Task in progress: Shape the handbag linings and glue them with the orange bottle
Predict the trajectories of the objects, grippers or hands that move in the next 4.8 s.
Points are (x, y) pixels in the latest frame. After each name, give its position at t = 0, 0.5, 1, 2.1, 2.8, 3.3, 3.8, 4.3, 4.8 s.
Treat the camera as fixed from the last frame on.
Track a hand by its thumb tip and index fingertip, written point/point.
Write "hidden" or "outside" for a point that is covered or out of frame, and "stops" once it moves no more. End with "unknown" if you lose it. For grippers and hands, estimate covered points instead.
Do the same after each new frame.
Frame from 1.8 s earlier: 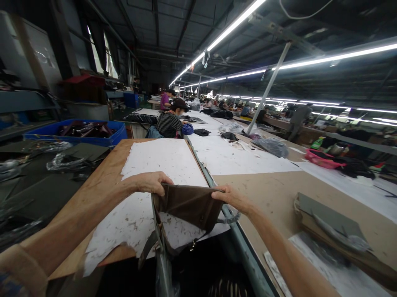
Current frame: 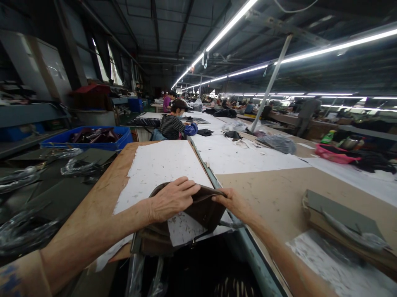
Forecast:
olive handbag with brown lining: (183, 216) (188, 216) (189, 214) (186, 213) (183, 208) (184, 209) (184, 208) (182, 208) (186, 209)
left hand: (190, 201)/(187, 202) (194, 202)/(193, 206) (195, 201)/(198, 206) (190, 190)/(189, 191) (181, 189)/(187, 182) (186, 183)/(187, 184) stops
right hand: (213, 199)/(213, 203) (213, 199)/(212, 203) (213, 199)/(212, 202) (209, 193)/(212, 198) (214, 191)/(215, 198) (213, 192)/(217, 200) (207, 189)/(212, 194) (194, 180)/(194, 184) (214, 191)/(218, 199)

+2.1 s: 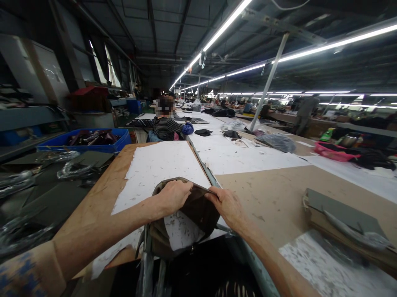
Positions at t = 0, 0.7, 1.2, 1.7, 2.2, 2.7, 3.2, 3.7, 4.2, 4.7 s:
olive handbag with brown lining: (184, 216) (181, 212) (182, 212) (182, 211) (180, 211) (184, 212) (182, 215) (192, 221) (194, 219) (195, 217)
left hand: (187, 192)/(187, 194) (179, 192)/(185, 184) (183, 186)/(185, 187) (183, 185)/(182, 188) (182, 183)/(182, 187) (184, 183)/(182, 187) (185, 184)/(186, 186) (202, 189)/(208, 185) (187, 192)/(188, 180) (185, 184)/(190, 185)
right hand: (207, 195)/(211, 200) (212, 193)/(213, 200) (211, 194)/(216, 203) (205, 191)/(210, 196) (191, 182)/(192, 186) (212, 193)/(217, 201) (221, 202)/(228, 213) (207, 193)/(208, 195) (206, 189)/(209, 192) (200, 184)/(199, 186)

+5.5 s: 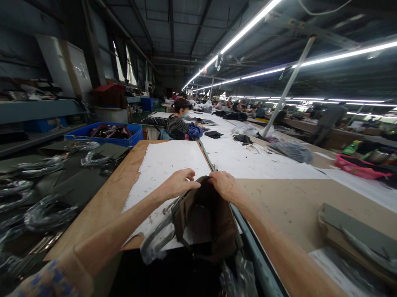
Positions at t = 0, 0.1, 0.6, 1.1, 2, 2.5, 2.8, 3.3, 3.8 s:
left hand: (198, 187)/(197, 180) (194, 197)/(192, 185) (181, 198)/(188, 193) (185, 190)/(187, 185) (185, 190)/(187, 191) (190, 193)/(187, 193) (186, 187)/(188, 190) (185, 188)/(187, 186) (186, 186)/(187, 188)
right hand: (210, 181)/(212, 184) (212, 181)/(214, 185) (225, 193)/(224, 196) (224, 192)/(222, 194) (225, 192)/(226, 197) stops

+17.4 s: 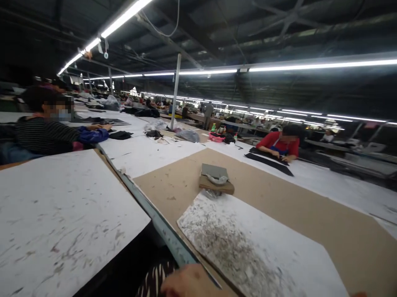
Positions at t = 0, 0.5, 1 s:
olive handbag with brown lining: (215, 180) (216, 178) (199, 174)

